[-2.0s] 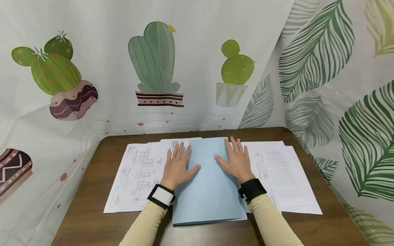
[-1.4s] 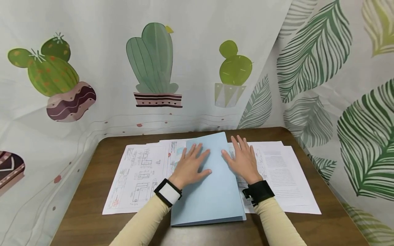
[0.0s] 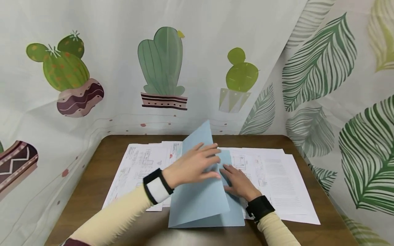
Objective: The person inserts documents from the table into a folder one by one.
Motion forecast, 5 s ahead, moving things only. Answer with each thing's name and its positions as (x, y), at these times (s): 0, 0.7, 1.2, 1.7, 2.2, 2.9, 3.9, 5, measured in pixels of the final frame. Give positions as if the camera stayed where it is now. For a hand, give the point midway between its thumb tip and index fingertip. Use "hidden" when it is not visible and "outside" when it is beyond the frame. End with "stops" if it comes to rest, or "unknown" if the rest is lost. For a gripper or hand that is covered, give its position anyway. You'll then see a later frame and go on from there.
light blue folder with metal clip: (202, 183) (177, 184) (174, 185) stops
left hand: (216, 170) (139, 159) (130, 177) (135, 187) (165, 185) unknown

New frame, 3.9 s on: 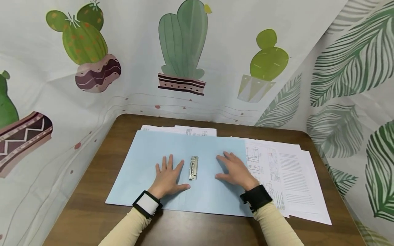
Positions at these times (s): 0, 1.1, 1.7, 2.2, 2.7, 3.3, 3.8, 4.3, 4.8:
right hand: (214, 166) (189, 167) (188, 171) (187, 172) (186, 171) (185, 160) (189, 149) stops

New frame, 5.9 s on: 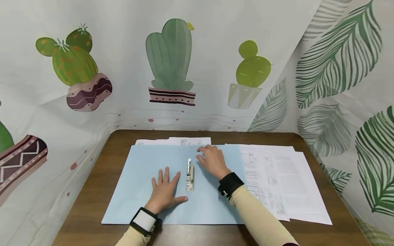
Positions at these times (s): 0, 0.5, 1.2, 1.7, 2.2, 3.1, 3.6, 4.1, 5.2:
white sheet of plain text: (295, 185) (295, 185) (295, 185) (295, 185) (295, 185) (293, 184) (292, 184) (293, 181) (295, 171)
right hand: (194, 154) (219, 147) (250, 150) (277, 157) (296, 166) (299, 173) (296, 175) (299, 173) (317, 163)

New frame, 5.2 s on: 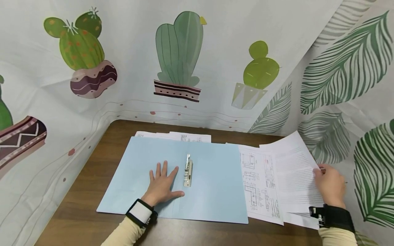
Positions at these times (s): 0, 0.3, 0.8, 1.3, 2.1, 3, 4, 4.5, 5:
white sheet of plain text: (294, 175) (305, 164) (296, 149) (270, 155) (233, 171) (216, 175) (213, 177) stops
right hand: (315, 168) (330, 157) (324, 148) (291, 154) (250, 165) (233, 171) stops

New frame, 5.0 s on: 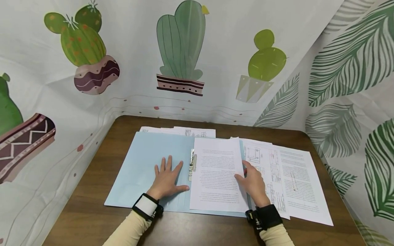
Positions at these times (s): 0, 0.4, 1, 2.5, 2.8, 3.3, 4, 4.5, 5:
right hand: (236, 168) (236, 169) (233, 171) (233, 170) (242, 162) (261, 158) (280, 161) (294, 165) (305, 169)

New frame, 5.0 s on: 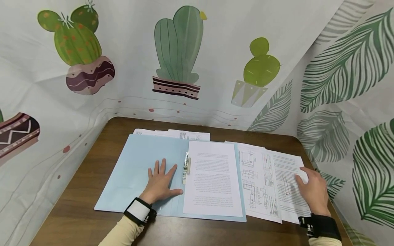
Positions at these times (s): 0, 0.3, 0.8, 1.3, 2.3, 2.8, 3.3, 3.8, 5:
white text sheet with pen marks: (287, 188) (287, 188) (287, 188) (287, 187) (287, 188) (288, 187) (288, 187) (291, 185) (316, 176)
right hand: (297, 173) (301, 176) (303, 177) (303, 176) (300, 181) (300, 182) (303, 180) (313, 179) (351, 170)

